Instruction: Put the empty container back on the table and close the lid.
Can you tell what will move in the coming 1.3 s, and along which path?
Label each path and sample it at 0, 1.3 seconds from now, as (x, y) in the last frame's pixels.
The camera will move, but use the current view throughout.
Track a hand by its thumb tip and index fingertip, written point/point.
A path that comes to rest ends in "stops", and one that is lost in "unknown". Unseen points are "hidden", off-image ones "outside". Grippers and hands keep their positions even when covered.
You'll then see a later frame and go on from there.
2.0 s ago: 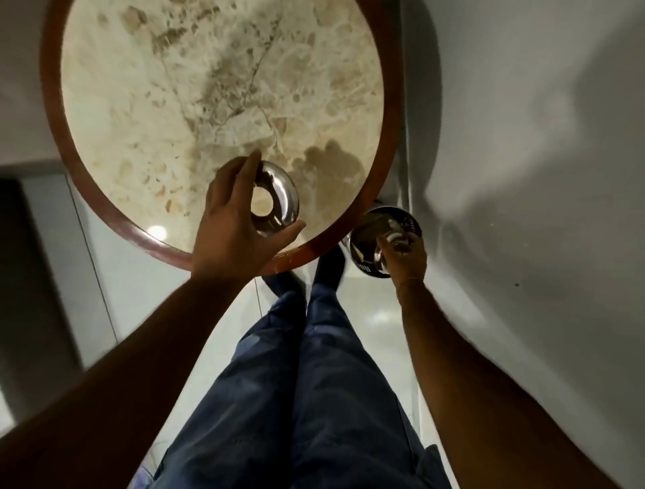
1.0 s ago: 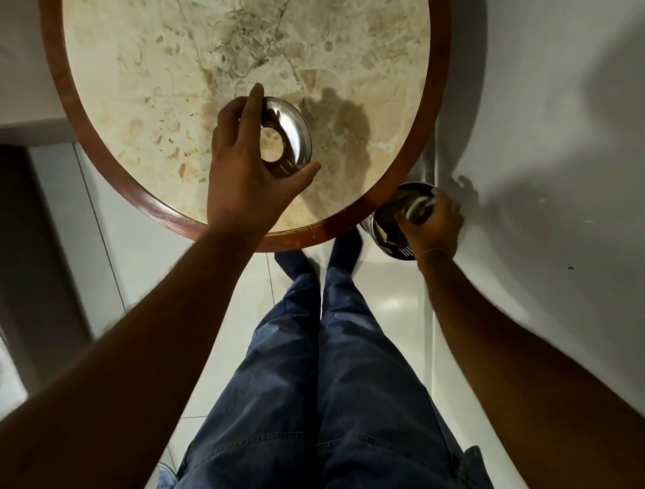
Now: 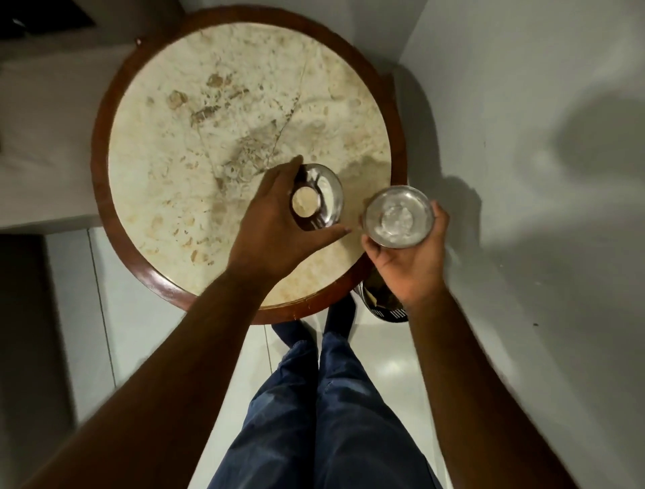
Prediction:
round steel container base: (398, 217) (284, 177)
ring-shaped steel lid: (311, 198) (284, 174)
left hand: (349, 229)/(297, 156) (321, 196)/(264, 129)
right hand: (430, 202)/(386, 201) (338, 200)/(335, 193)

